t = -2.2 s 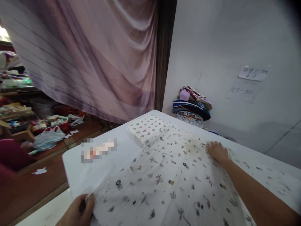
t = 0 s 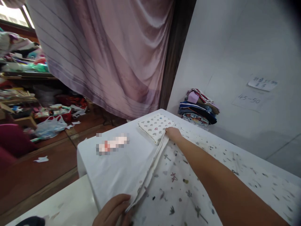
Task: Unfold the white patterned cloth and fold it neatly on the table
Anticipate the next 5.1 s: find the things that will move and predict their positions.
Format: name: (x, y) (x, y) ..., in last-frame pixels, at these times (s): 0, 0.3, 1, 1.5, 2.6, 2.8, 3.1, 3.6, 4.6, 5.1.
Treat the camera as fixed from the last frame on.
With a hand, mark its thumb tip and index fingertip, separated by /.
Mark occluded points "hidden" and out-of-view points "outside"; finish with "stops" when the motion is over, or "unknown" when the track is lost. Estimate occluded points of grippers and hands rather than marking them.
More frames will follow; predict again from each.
large white patterned cloth: (193, 177) (189, 177) (188, 177) (189, 179) (189, 180) (190, 181) (213, 188) (250, 208) outside (251, 212)
right hand: (168, 134)/(166, 135) (166, 131)/(166, 132) (169, 135)/(167, 132) (168, 141)/(165, 141) (166, 137)/(166, 136) (168, 135)/(167, 134) (176, 142)/(175, 141) (178, 160)/(182, 165) unknown

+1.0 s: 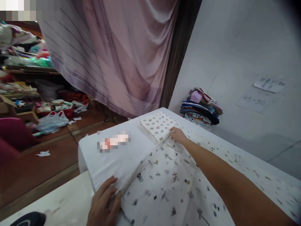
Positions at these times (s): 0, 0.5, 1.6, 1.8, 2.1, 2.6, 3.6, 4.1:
large white patterned cloth: (190, 178) (191, 180) (191, 181) (192, 182) (217, 190) (256, 213) outside (256, 218)
left hand: (118, 195)/(117, 193) (120, 201)/(121, 196) (119, 199)/(119, 197) (122, 201)/(123, 200) outside outside outside outside
right hand: (171, 134)/(169, 131) (170, 140)/(167, 140) (168, 136)/(168, 135) (170, 134)/(169, 133) (178, 141)/(177, 141) (180, 160)/(184, 165) unknown

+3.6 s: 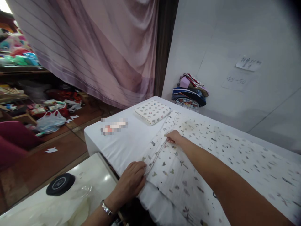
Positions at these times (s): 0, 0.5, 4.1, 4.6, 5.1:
large white patterned cloth: (219, 158) (212, 155) (191, 155) (207, 162) (179, 145)
left hand: (144, 175)/(147, 176) (137, 172)/(141, 170) unknown

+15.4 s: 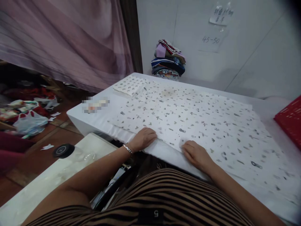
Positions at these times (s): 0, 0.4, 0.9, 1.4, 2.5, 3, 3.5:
large white patterned cloth: (195, 122) (196, 120) (191, 120) (192, 119) (188, 110) (189, 107) (187, 108)
left hand: (155, 138)/(157, 138) (160, 140)/(162, 140) (169, 145)/(169, 146) (165, 146)/(169, 146) (165, 131)/(173, 132) (166, 128)/(173, 128) (177, 111)/(176, 115)
right hand: (184, 151)/(181, 149) (185, 146)/(181, 145) (184, 146)/(180, 144) (184, 151)/(177, 144) unknown

